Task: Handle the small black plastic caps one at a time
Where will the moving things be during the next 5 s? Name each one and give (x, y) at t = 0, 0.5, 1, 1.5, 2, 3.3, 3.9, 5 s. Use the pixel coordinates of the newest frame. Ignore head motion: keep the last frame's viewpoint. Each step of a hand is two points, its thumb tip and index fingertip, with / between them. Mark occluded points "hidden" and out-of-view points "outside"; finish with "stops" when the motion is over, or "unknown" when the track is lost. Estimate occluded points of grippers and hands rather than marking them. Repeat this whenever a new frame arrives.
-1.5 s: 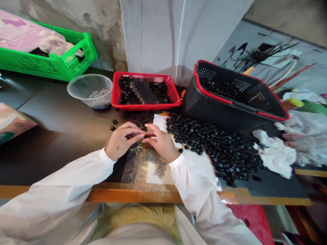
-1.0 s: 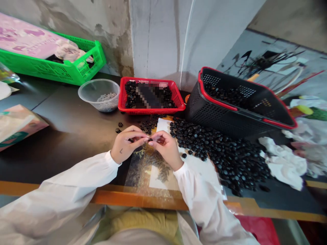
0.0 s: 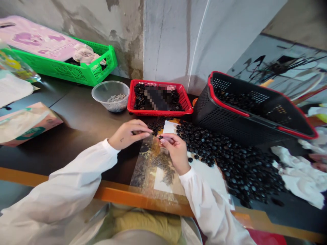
small black plastic cap: (160, 137) (162, 137) (154, 142) (154, 143) (154, 142) hidden hidden hidden
small black plastic cap: hidden (137, 139) (150, 142) (150, 142) (151, 141) (153, 142) (153, 141) (153, 146)
left hand: (148, 135)/(151, 132) (138, 142)/(139, 138) (150, 145)/(154, 138) (151, 146)/(151, 140) (151, 145)/(152, 140) (153, 145)/(154, 137) (153, 144)/(154, 137) (151, 144)/(155, 142)
right hand: (160, 139)/(161, 136) (161, 138)/(161, 136) (153, 145)/(153, 141) (153, 145)/(153, 140) (153, 145)/(153, 141) (153, 146)/(159, 141) (156, 144)/(158, 143) (153, 147)/(151, 137)

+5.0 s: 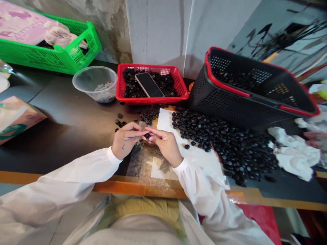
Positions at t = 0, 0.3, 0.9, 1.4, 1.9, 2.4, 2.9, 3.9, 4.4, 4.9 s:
small black plastic cap: (147, 135) (147, 138) (147, 137) (148, 134) (147, 135) (147, 132) (146, 129) (147, 130) (146, 129) (147, 134)
left hand: (145, 134)/(149, 132) (146, 141)/(148, 135) (144, 136)/(148, 132) (145, 134)/(150, 130) (143, 134)/(149, 133) (145, 132)/(148, 129) (145, 133)/(148, 126) stops

